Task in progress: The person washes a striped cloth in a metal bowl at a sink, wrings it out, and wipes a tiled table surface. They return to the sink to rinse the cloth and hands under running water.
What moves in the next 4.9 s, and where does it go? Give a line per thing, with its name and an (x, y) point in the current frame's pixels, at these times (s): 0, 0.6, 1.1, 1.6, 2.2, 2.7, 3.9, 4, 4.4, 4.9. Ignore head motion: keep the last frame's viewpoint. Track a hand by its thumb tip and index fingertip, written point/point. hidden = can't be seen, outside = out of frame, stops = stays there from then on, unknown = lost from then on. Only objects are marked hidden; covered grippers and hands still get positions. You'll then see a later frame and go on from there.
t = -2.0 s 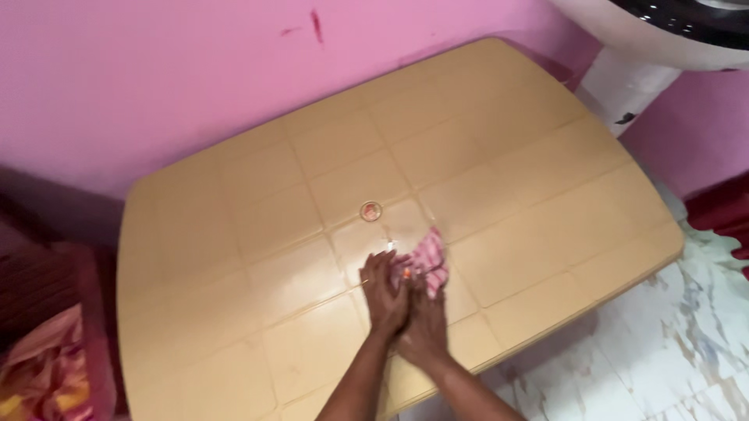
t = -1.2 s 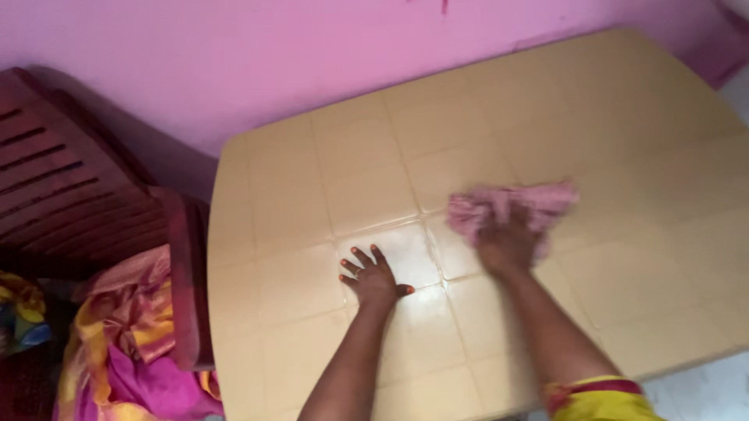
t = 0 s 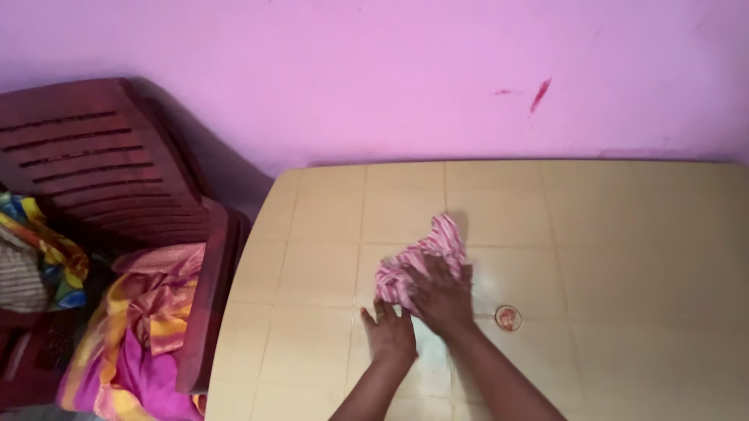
pink striped cloth: (421, 263) (497, 203) (319, 232) (498, 205) (478, 245) (349, 197) (407, 314) (406, 332) (395, 417) (431, 366)
left hand: (410, 353)/(401, 296) (391, 327)/(377, 256) (381, 334)/(361, 268) (392, 325)/(379, 251) (337, 327)/(319, 268) (326, 342)/(311, 275) (389, 367)/(383, 328) (391, 377)/(384, 352) outside (329, 414)/(319, 363)
right hand: (412, 295)/(410, 265) (469, 211)/(490, 188) (321, 255)/(316, 231) (479, 224)/(493, 199) (458, 272)/(477, 246) (324, 215)/(339, 192) (390, 360)/(399, 319) (391, 382)/(398, 339) outside/(387, 415) (420, 345)/(449, 310)

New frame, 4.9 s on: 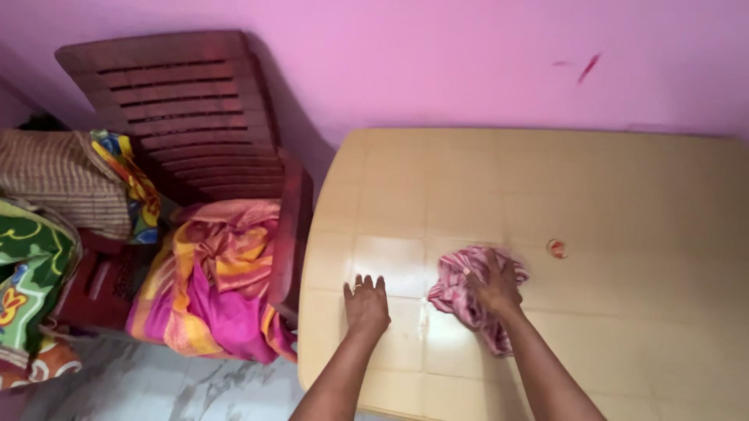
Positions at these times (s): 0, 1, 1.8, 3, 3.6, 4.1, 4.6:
pink striped cloth: (475, 292) (343, 250) (507, 309) (433, 353) (658, 363) outside outside
left hand: (388, 323)/(380, 281) (344, 330)/(337, 318) (379, 307)/(371, 287) (502, 341)/(495, 317) (701, 386)/(688, 356) (747, 407)/(723, 368) (747, 409)/(720, 368)
right hand: (467, 273)/(492, 248) (311, 272)/(305, 239) (497, 304)/(522, 283) (441, 384)/(439, 350) (651, 391)/(665, 360) outside outside

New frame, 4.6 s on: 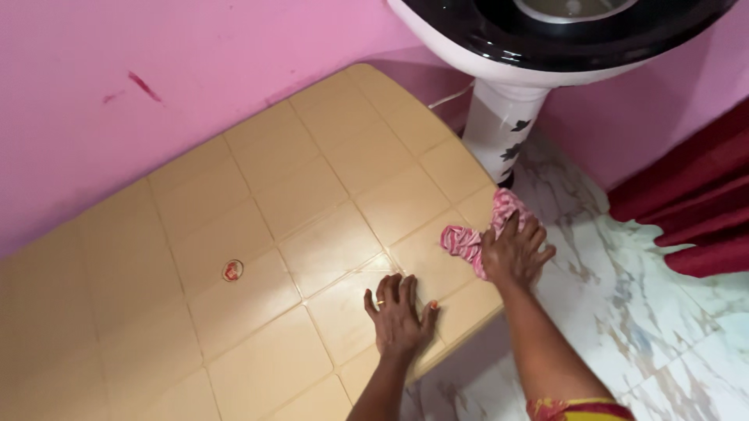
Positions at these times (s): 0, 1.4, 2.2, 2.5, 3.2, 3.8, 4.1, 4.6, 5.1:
pink striped cloth: (489, 235) (429, 176) outside outside outside (519, 44) (521, 46) outside outside
left hand: (434, 303)/(410, 277) (415, 133)/(413, 149) outside outside outside (531, 66)/(519, 52) (552, 74)/(531, 71) outside/(546, 16) (556, 10)/(536, 2)
right hand: (490, 231)/(516, 213) (484, 142)/(477, 131) outside outside outside (545, 51)/(516, 34) (544, 65)/(531, 64) outside outside

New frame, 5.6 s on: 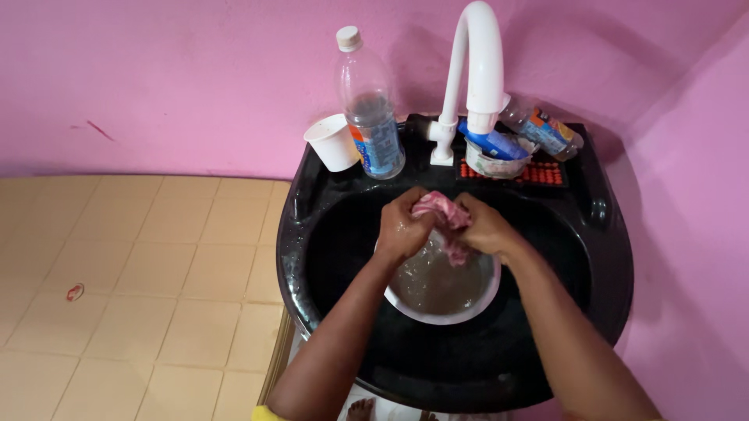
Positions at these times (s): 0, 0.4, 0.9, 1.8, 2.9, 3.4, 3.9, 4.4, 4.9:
pink striped cloth: (444, 219) (434, 262) (431, 267) (444, 218) (431, 209) (442, 223) (437, 242) (368, 268) (389, 262)
left hand: (430, 215)/(433, 204) (439, 301)/(434, 270) (435, 310)/(429, 284) (438, 231)/(431, 195) (438, 201)/(429, 198) (448, 216)/(441, 213) (442, 238)/(439, 231) (359, 234)/(358, 242) (383, 233)/(380, 239)
right hand: (450, 240)/(449, 218) (427, 264)/(430, 254) (433, 268)/(439, 255) (478, 236)/(466, 217) (452, 198)/(439, 197) (449, 204)/(434, 202) (443, 225)/(428, 223) (478, 250)/(488, 226) (489, 272)/(489, 254)

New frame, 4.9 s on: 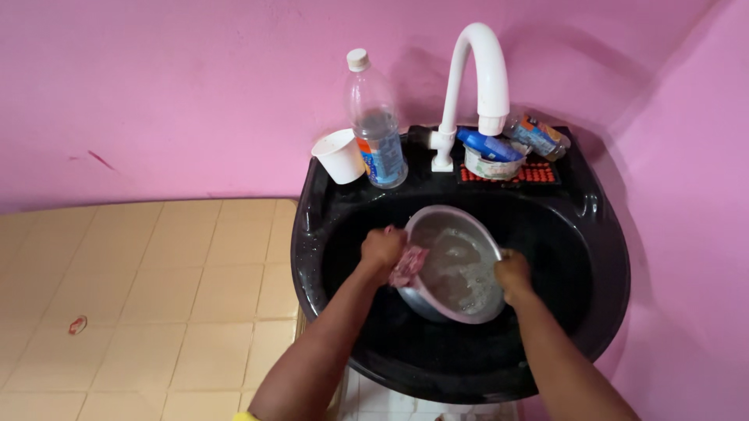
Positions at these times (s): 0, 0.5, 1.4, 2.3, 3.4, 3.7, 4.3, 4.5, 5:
pink striped cloth: (406, 264) (482, 233) (531, 248) (396, 232) (437, 288) stops
round metal bowl: (451, 264) (452, 249) (474, 245) (455, 234) (445, 273) (442, 264) stops
left hand: (402, 236)/(398, 242) (489, 196)/(471, 206) (553, 215)/(530, 222) (397, 199)/(401, 206) (432, 213)/(425, 198) (403, 242)/(384, 221) (397, 234)/(387, 214) (413, 216)/(414, 196) (434, 172)/(425, 135)
right hand: (499, 269)/(496, 253) (472, 247)/(460, 242) (493, 242)/(472, 235) (495, 237)/(505, 224) (490, 257)/(496, 239) (488, 251)/(495, 234) (484, 225)/(489, 208) (467, 206)/(462, 193) (453, 204)/(447, 179)

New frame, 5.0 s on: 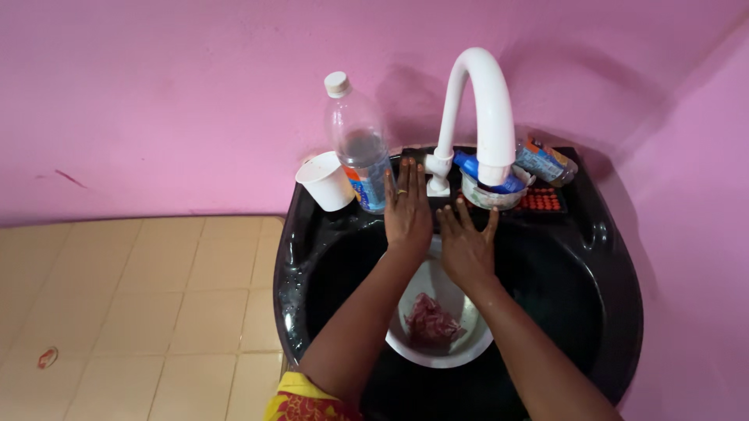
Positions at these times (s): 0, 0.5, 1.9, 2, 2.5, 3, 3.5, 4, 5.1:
left hand: (428, 204)/(417, 164) (434, 195)/(420, 154) (424, 188)/(421, 159) (427, 195)/(420, 161) (429, 178)/(427, 144) (428, 190)/(418, 155) (427, 181)/(422, 147) (439, 205)/(422, 155) (429, 270)/(453, 289)
right hand: (449, 237)/(442, 210) (448, 242)/(444, 212) (446, 246)/(442, 210) (448, 242)/(443, 210) (444, 254)/(443, 213) (447, 248)/(443, 212) (447, 252)/(444, 212) (448, 242)/(442, 210) (451, 267)/(444, 275)

